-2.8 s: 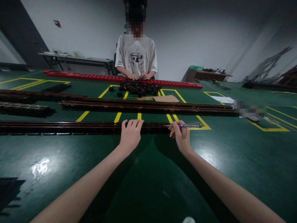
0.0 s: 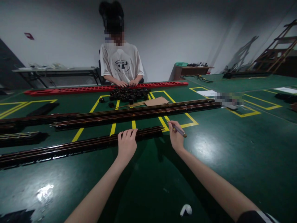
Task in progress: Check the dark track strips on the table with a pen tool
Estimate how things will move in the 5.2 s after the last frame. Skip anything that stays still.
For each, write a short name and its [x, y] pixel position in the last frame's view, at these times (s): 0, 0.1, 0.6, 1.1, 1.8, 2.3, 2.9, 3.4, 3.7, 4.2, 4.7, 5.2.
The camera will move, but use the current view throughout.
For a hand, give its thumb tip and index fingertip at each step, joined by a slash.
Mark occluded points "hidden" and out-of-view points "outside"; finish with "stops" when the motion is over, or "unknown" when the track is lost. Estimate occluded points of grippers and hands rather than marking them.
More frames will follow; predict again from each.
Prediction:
pen tool with clear handle: [179, 130] [176, 131] [159, 137] [158, 137] [160, 138] [163, 136] [159, 136] [158, 135] stops
long dark track strip with copper rails: [70, 149] [68, 149] [57, 148] [39, 152] [58, 150] [72, 147] [78, 146] [76, 147] [85, 146] [86, 145] [93, 143] [101, 142]
left hand: [133, 136]/[137, 130] [133, 136]/[137, 130] [134, 136]/[138, 130] [132, 138]/[135, 131] [120, 142]/[118, 135] [124, 140]/[125, 131] [125, 141]/[126, 133] [125, 140]/[126, 132] [126, 140]/[126, 131] [127, 140]/[127, 131] stops
right hand: [171, 123]/[169, 124] [168, 124]/[166, 124] [154, 133]/[154, 131] [160, 133]/[156, 132] [159, 134]/[156, 132] [164, 133]/[159, 131] [158, 133]/[154, 129] [156, 133]/[153, 128] [160, 131]/[155, 130] [155, 132]/[153, 130] [154, 134]/[154, 133] [160, 133]/[154, 130]

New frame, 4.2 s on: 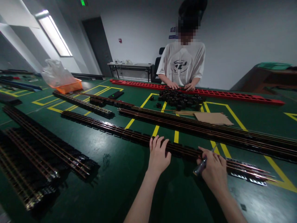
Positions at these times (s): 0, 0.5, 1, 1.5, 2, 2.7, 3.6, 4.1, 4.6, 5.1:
pen tool with clear handle: [203, 164] [202, 165] [204, 163] [202, 163] [203, 166] [206, 167] [202, 167] [196, 165] [199, 168] [197, 165]
long dark track strip with copper rails: [134, 136] [138, 138] [144, 139] [146, 140] [152, 143] [160, 146] [165, 147] [165, 148] [173, 151] [191, 157]
right hand: [202, 159]/[199, 155] [200, 161]/[201, 160] [208, 163]/[201, 156] [198, 158]/[199, 156] [205, 162]/[200, 157] [209, 162]/[203, 158] [205, 162]/[199, 159] [199, 161]/[193, 156] [198, 162]/[196, 159] [193, 160]/[194, 156]

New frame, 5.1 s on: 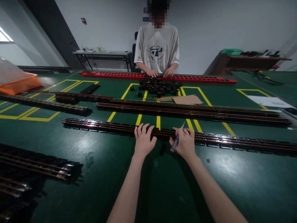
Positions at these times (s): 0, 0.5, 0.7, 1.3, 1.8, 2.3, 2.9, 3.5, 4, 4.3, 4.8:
long dark track strip with copper rails: [171, 136] [166, 135] [174, 136] [178, 137] [189, 138] [194, 140] [198, 140] [206, 141] [213, 142] [213, 141] [208, 143]
left hand: [153, 136]/[153, 127] [154, 136]/[153, 127] [154, 136]/[153, 128] [154, 136]/[154, 128] [154, 136]/[154, 128] [155, 137]/[156, 128] [155, 137]/[156, 128] [155, 136]/[155, 128] [156, 136]/[156, 128] [156, 135]/[156, 129] [140, 130]/[143, 126]
right hand: [173, 137]/[173, 134] [175, 138]/[171, 135] [179, 139]/[172, 137] [173, 137]/[169, 135] [172, 138]/[172, 138] [176, 138]/[171, 137] [171, 137]/[169, 135] [169, 137]/[170, 138] [175, 138]/[171, 139] [174, 138]/[171, 138] [168, 138]/[169, 136]

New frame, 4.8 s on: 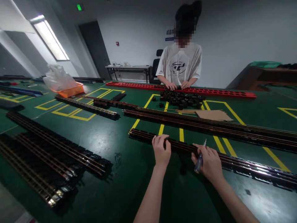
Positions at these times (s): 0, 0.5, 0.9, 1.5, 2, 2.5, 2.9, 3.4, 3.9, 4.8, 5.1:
pen tool with clear handle: [200, 160] [199, 159] [161, 126] [149, 120] [146, 122] [147, 123] [146, 124] [148, 122] [148, 123] [151, 124] [155, 125]
long dark track strip with copper rails: [248, 168] [235, 165] [219, 159] [199, 152] [201, 151] [200, 152] [201, 152] [201, 153] [200, 153] [202, 152] [204, 153]
left hand: [165, 140]/[168, 136] [128, 133]/[126, 129] [129, 131]/[131, 129] [129, 131]/[131, 130] [129, 132]/[131, 130] [129, 132]/[131, 130] [129, 132]/[131, 130] [129, 132]/[131, 130] [129, 132]/[131, 130] [130, 132]/[131, 128] [132, 131]/[134, 128]
right hand: [194, 153]/[195, 151] [191, 153]/[193, 151] [154, 123]/[153, 122] [140, 121]/[143, 124] [139, 122]/[140, 125] [139, 121]/[142, 126] [138, 122]/[140, 127] [139, 121]/[141, 126] [140, 121]/[142, 126] [142, 122]/[144, 127] [146, 123]/[149, 128]

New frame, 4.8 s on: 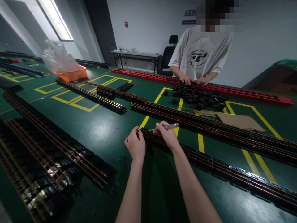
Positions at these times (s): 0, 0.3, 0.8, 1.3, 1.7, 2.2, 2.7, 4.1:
pen tool with clear handle: [166, 127] [172, 129] [174, 129] [176, 129] [175, 129] [176, 129] [184, 132] [188, 131]
long dark track strip with copper rails: [238, 177] [242, 178] [241, 178] [241, 178] [241, 178] [241, 179] [244, 180] [244, 180]
right hand: [155, 123]/[157, 130] [160, 125]/[163, 131] [164, 126]/[166, 132] [165, 127]/[167, 132] [165, 127]/[167, 133] [166, 126]/[167, 131] [172, 129]/[174, 135] [177, 129]/[179, 135]

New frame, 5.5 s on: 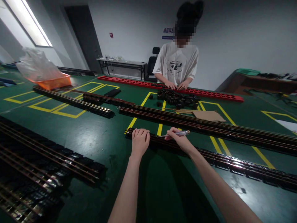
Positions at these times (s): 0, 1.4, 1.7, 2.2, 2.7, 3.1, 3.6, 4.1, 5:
pen tool with clear handle: [177, 134] [181, 134] [181, 134] [183, 134] [182, 134] [184, 135] [190, 137] [193, 136] [195, 135]
left hand: [148, 133]/[151, 132] [148, 133]/[150, 134] [148, 133]/[150, 134] [148, 133]/[150, 134] [149, 134]/[151, 134] [158, 136]/[159, 136] stops
right hand: [166, 131]/[169, 136] [171, 131]/[173, 137] [171, 131]/[173, 136] [172, 132]/[174, 137] [172, 131]/[175, 137] [174, 131]/[176, 137] [179, 133]/[182, 139] [182, 135]/[185, 139] [184, 134]/[187, 139]

